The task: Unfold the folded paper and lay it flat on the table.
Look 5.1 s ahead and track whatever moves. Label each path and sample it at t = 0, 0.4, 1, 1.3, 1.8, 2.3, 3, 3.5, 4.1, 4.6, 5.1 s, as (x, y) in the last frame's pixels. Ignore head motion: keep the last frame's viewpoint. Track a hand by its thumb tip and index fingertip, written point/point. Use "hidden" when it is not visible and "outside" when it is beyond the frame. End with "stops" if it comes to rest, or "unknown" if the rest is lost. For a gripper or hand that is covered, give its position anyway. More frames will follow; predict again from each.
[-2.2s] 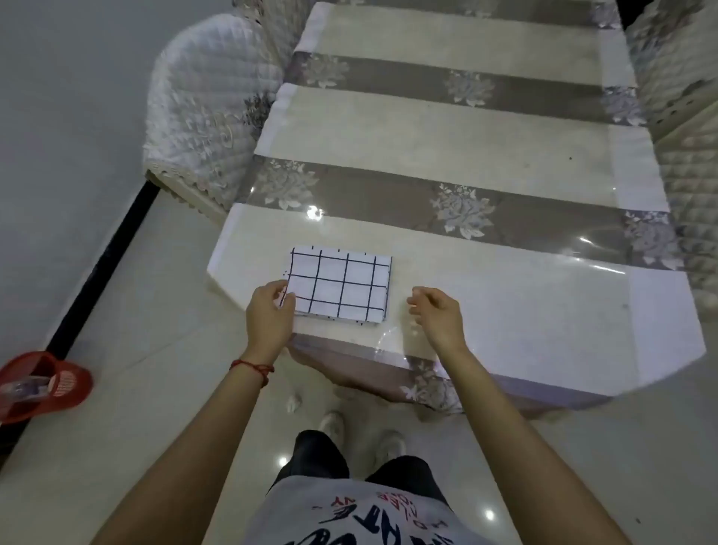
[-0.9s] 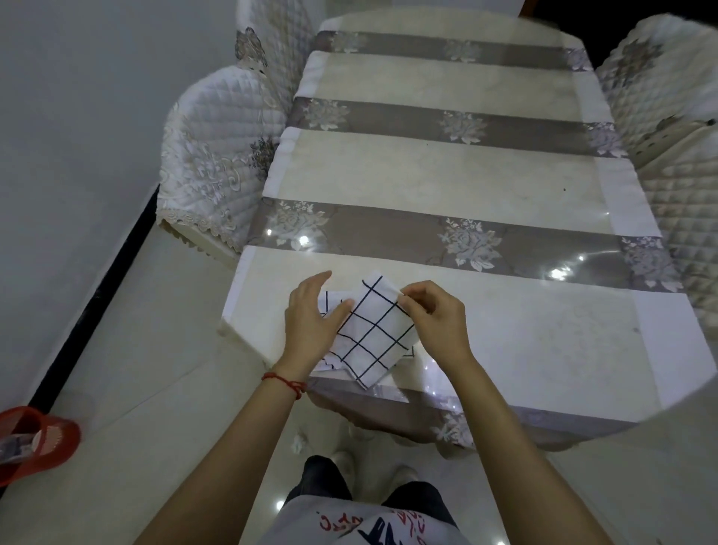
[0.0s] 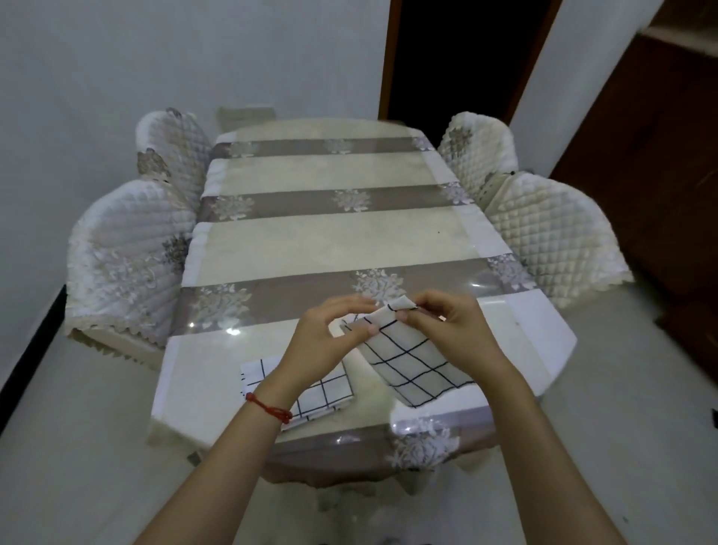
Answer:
white grid-patterned sheet: (411, 357) (400, 346) (425, 362) (395, 393) (394, 353) (363, 373) (350, 386) (348, 380) (372, 372) (389, 360) (374, 309)
left hand: (376, 326)/(380, 309) (373, 291)/(374, 309) (437, 320)/(432, 294) (410, 315)/(413, 326) (296, 277)/(299, 296) (280, 318)/(277, 328) (242, 346)/(249, 358) (254, 422)/(246, 428) (316, 368)/(313, 385) (331, 347)/(322, 360) (289, 281)/(289, 282)
right hand: (397, 315)/(393, 311) (438, 307)/(440, 312) (406, 290)/(437, 307) (407, 300)/(429, 317) (485, 292)/(489, 293) (443, 303)/(449, 293) (404, 384)/(400, 360) (400, 434)/(396, 396) (304, 393)/(300, 374) (323, 353)/(320, 354) (409, 251)/(418, 267)

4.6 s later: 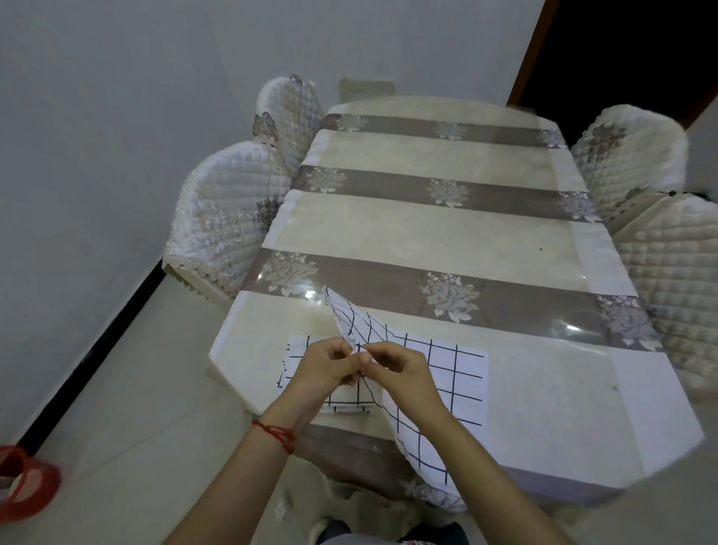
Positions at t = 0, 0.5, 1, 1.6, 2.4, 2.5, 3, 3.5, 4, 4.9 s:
white grid-patterned sheet: (426, 388) (433, 324) (533, 285) (608, 288) outside (702, 122) (574, 195) (531, 236) (525, 238) (525, 238)
left hand: (368, 352)/(354, 363) (345, 270)/(343, 272) (406, 180)/(395, 192) (510, 156)/(510, 160) (581, 72)/(586, 74) (562, 77)/(571, 78) (459, 167)/(444, 162) (475, 249)/(463, 234) (490, 277)/(474, 263) (493, 272)/(472, 259)
right hand: (357, 356)/(351, 357) (488, 269)/(493, 291) (701, 237)/(701, 246) outside outside outside (504, 247)/(492, 248) (532, 258)/(536, 248) (518, 274)/(534, 253) (526, 269)/(536, 255)

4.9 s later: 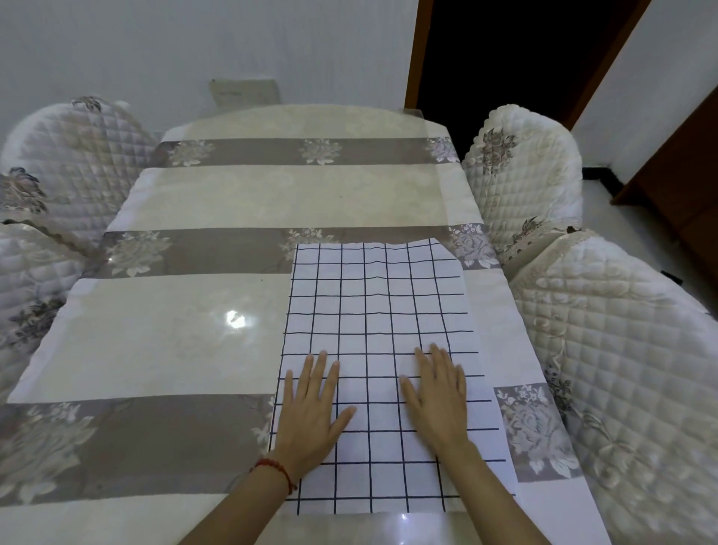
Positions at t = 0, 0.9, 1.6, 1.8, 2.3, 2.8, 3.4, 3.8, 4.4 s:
white grid-patterned sheet: (379, 357) (381, 340) (382, 351) stops
left hand: (353, 397)/(334, 363) (384, 378)/(371, 350) (383, 375)/(370, 351) (384, 376)/(370, 351) (385, 376)/(372, 347) (386, 377)/(376, 337) (383, 379)/(374, 340) (383, 417)/(364, 375) (336, 431)/(321, 390)
right hand: (403, 372)/(418, 342) (444, 258)/(446, 249) (411, 273)/(415, 253) (403, 269)/(411, 248) (397, 264)/(407, 245) (434, 328)/(445, 305) (432, 404)/(446, 370) (434, 404)/(451, 372) (433, 411)/(446, 382)

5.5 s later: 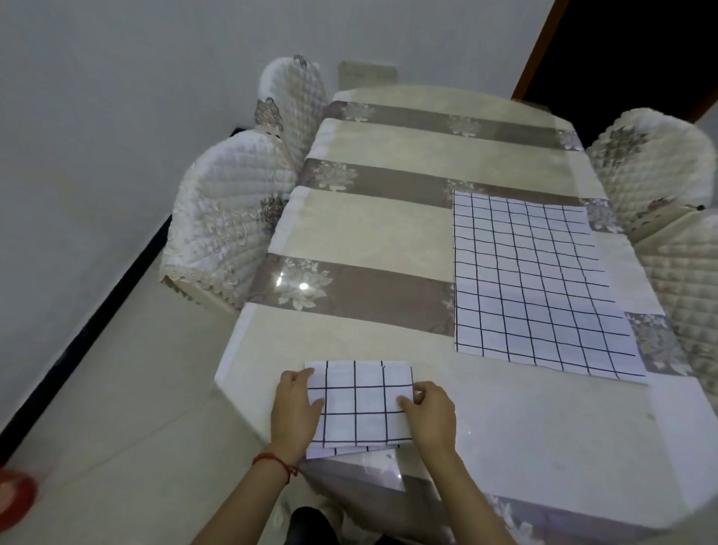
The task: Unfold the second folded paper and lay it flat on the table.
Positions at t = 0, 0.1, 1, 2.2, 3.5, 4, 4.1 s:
white grid-patterned sheet: (359, 402) (358, 402) (335, 388) outside outside (2, 214) (4, 212)
left hand: (321, 396)/(310, 367) (321, 396)/(310, 367) (315, 369)/(307, 395) outside outside outside outside
right hand: (401, 392)/(408, 386) (402, 392)/(408, 389) (340, 356)/(337, 357) outside outside outside outside

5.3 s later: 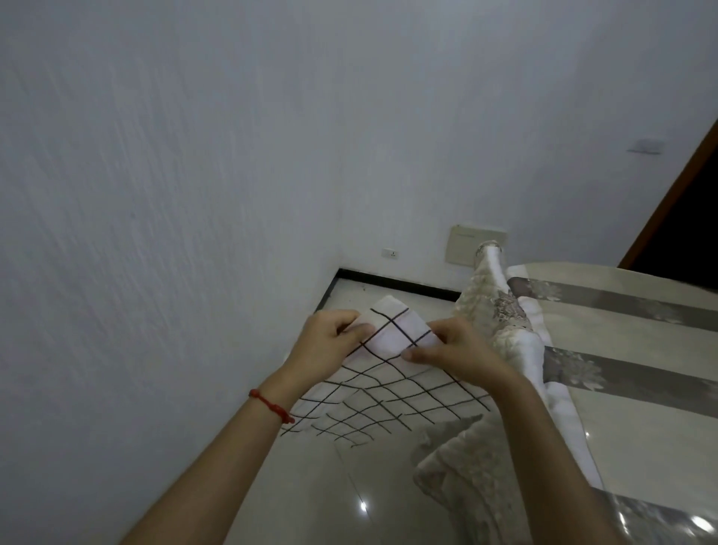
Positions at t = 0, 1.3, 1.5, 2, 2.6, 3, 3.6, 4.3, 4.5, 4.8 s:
white grid-patterned sheet: (384, 382) (395, 395) (390, 406) (385, 404) (412, 350) (515, 298) (685, 317) outside outside outside
left hand: (371, 323)/(359, 341) (392, 317)/(401, 318) (390, 319)/(399, 317) (360, 308)/(373, 312) (358, 264)/(363, 268) (481, 202)/(485, 207) (695, 206)/(699, 212) outside outside (641, 359)/(649, 362)
right hand: (400, 354)/(407, 357) (393, 327)/(386, 331) (390, 326)/(387, 331) (411, 318)/(408, 328) (521, 308)/(517, 309) (663, 266)/(658, 266) outside outside outside outside

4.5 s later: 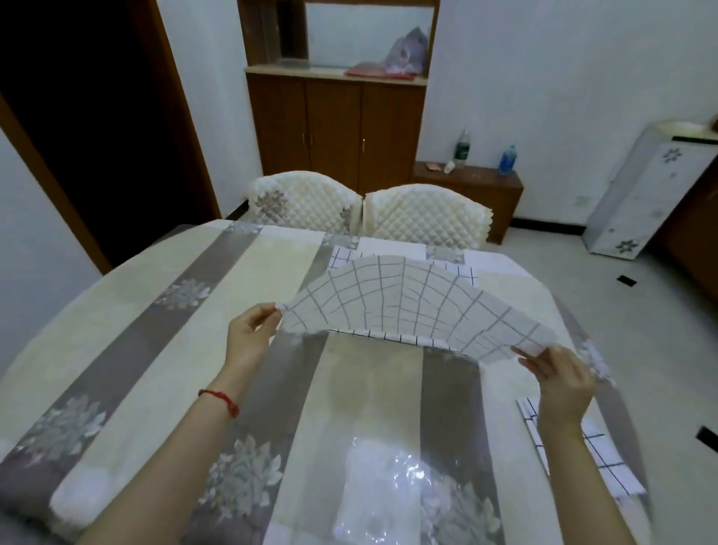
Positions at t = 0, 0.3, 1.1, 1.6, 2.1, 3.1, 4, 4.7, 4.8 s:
white grid-patterned sheet: (404, 306) (405, 378) (400, 400) (380, 415) stops
left hand: (277, 315)/(283, 311) (273, 398)/(280, 392) (287, 420)/(284, 425) (253, 450)/(246, 457) (255, 457)/(247, 471) (331, 430)/(325, 404) (382, 429)/(371, 403) stops
right hand: (544, 348)/(534, 345) (539, 435)/(533, 430) (508, 462)/(514, 468) (494, 481)/(494, 487) (503, 498)/(502, 503) (438, 435)/(451, 419) (397, 374)/(401, 353) (438, 421)/(447, 396) (456, 424)/(463, 402)

